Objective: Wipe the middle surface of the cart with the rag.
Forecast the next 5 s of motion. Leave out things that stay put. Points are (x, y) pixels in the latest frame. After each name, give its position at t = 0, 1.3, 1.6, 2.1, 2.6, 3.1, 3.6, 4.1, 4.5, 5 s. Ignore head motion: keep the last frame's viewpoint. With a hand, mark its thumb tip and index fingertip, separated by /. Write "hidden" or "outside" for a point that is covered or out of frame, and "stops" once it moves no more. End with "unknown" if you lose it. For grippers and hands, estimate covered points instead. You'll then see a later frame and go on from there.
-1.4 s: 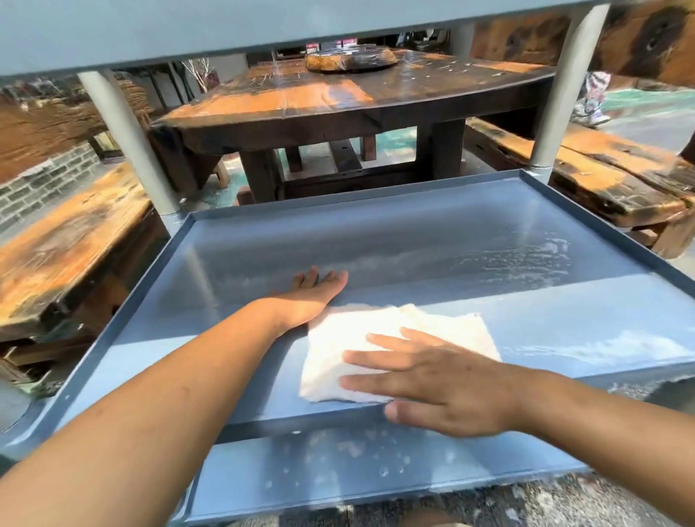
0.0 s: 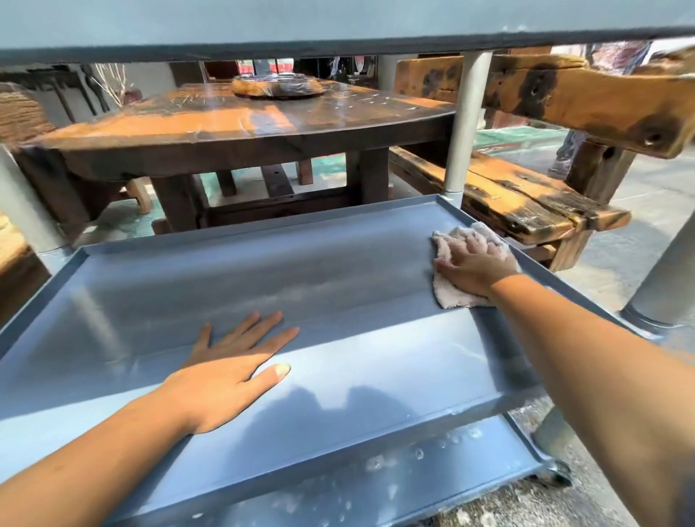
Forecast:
white rag: (469, 265) (437, 314) (449, 268) (505, 301) (566, 351) (498, 387) (362, 460) (593, 361) (593, 367) outside
left hand: (282, 364)/(296, 328) (356, 366)/(362, 321) (358, 360)/(367, 321) (357, 358)/(366, 318) (358, 355)/(366, 316) (356, 354)/(360, 314) (355, 355)/(359, 316) (355, 349)/(360, 313) (304, 368)/(308, 351) (230, 516)/(261, 428)
right hand: (436, 258)/(444, 235) (411, 326)/(402, 287) (407, 270)/(427, 243) (464, 294)/(505, 289) (527, 329)/(557, 336) (469, 355)/(473, 366) (340, 513)/(371, 495) (597, 341)/(616, 354) (594, 343)/(606, 357) (272, 515)/(258, 469)

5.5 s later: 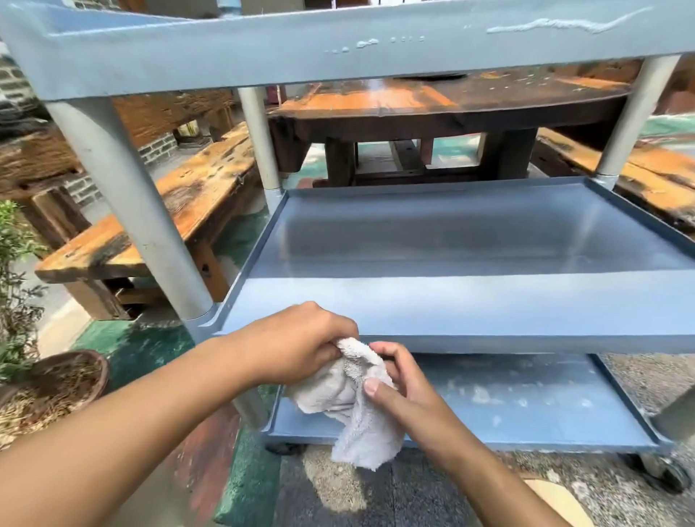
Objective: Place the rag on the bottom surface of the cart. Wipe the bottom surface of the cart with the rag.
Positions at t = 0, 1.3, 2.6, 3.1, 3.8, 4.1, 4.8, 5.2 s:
white rag: (350, 400) (350, 407) (335, 418) (336, 342) (423, 335) (459, 344) (349, 373) (372, 405)
left hand: (337, 347)/(351, 350) (314, 390)/(315, 393) (294, 380)/(293, 362) (317, 391)/(308, 367) (319, 399)/(318, 377) (323, 401)/(327, 377) (322, 396)/(317, 369) (331, 402)/(328, 375)
right hand: (359, 388)/(364, 349) (391, 399)/(396, 399) (318, 427)/(300, 409) (325, 338)/(328, 317) (407, 323)/(420, 314) (444, 336)/(461, 323) (331, 377)/(339, 351) (363, 420)/(367, 382)

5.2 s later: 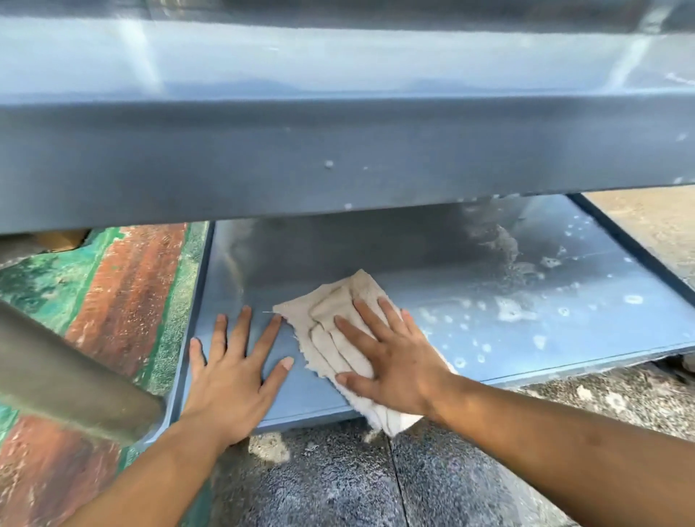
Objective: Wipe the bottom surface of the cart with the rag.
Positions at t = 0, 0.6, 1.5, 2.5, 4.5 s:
white rag: (356, 348) (519, 306) (312, 340) (300, 419) (525, 280)
left hand: (286, 355)/(274, 312) (288, 350)/(272, 309) (247, 323)/(225, 302) (253, 329)/(254, 312) (353, 325)/(331, 290)
right hand: (345, 374)/(342, 313) (512, 325)/(499, 281) (308, 356)/(304, 305) (307, 464)/(251, 428) (507, 251)/(515, 246)

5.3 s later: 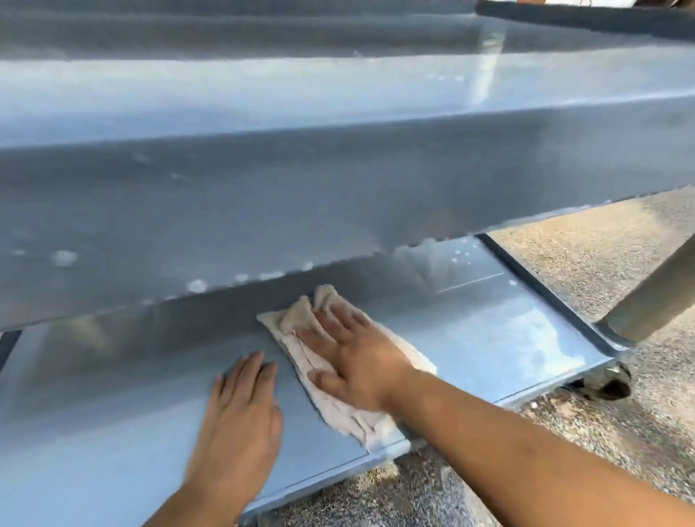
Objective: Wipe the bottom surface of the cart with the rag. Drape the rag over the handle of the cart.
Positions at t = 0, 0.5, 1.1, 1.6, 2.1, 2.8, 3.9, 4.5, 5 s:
white rag: (345, 364) (350, 323) (454, 258) (548, 356) (422, 404) (322, 343) (312, 427) (550, 365) outside
left hand: (268, 410)/(270, 381) (309, 401)/(313, 367) (309, 398)/(314, 352) (299, 398)/(297, 349) (244, 444)/(252, 394) (113, 473)/(124, 440) (105, 470)/(125, 436) (115, 482)/(122, 444) (64, 506)/(93, 468)
right hand: (317, 372)/(304, 325) (323, 306)/(318, 289) (424, 263)/(450, 241) (504, 362)/(557, 340) (399, 429)/(428, 394) (294, 345)/(311, 305) (286, 478)/(300, 417) (535, 379)/(541, 389) outside

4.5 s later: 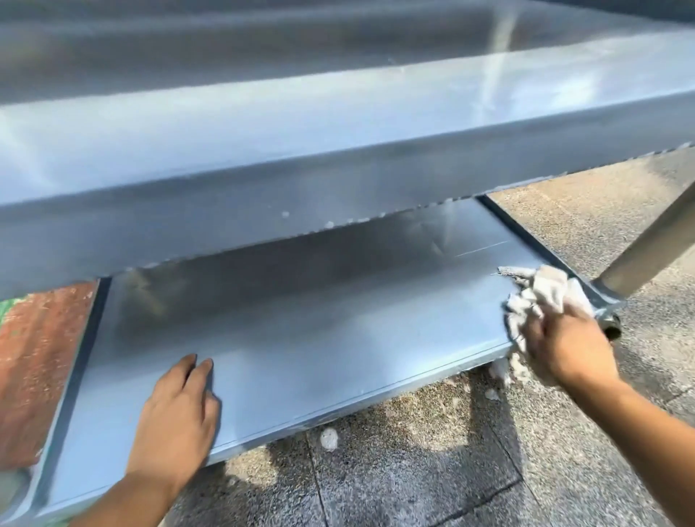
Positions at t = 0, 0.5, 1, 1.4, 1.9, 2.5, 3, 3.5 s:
white rag: (545, 310) (241, 478) hidden hidden hidden hidden hidden hidden
left hand: (206, 399)/(205, 374) (185, 404)/(194, 384) unknown
right hand: (532, 320)/(538, 330) (238, 474)/(243, 457) unknown

